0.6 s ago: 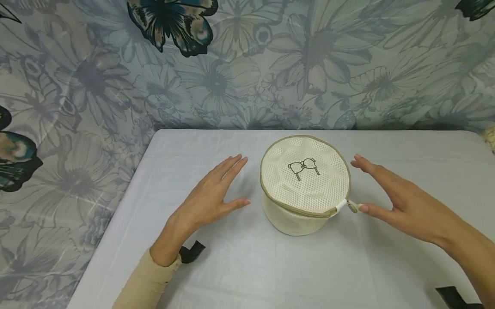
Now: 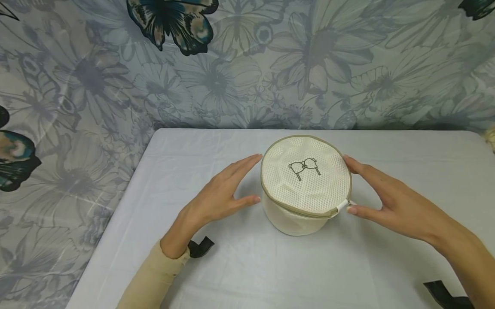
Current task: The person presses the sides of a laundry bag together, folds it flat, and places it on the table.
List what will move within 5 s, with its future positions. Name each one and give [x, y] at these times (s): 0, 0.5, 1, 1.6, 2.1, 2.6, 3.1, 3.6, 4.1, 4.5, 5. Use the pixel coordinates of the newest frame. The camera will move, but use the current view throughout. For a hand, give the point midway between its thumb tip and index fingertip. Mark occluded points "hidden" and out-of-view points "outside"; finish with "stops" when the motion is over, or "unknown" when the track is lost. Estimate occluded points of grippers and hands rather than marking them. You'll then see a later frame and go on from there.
round cream mesh laundry bag: [306, 183] [306, 182] [303, 183] [301, 185] [301, 187] [300, 189] [299, 191] [299, 192] [298, 195] stops
left hand: [267, 178] [275, 178] stops
right hand: [356, 185] [348, 186] [343, 186] [338, 187] [338, 188] [334, 191] [332, 194] [331, 196] [330, 197] stops

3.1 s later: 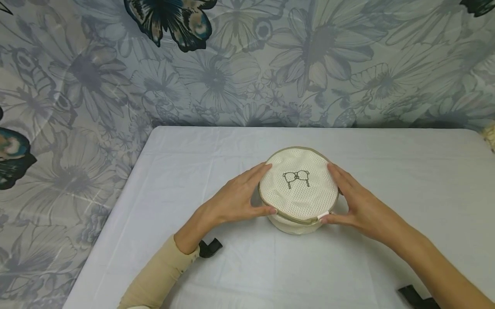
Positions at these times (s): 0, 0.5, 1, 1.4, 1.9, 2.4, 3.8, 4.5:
left hand: [280, 187] [281, 189] [282, 192] [282, 193] [281, 196] [281, 197] [299, 201] unknown
right hand: [331, 193] [330, 195] [329, 196] [329, 197] [328, 199] [327, 200] [307, 204] unknown

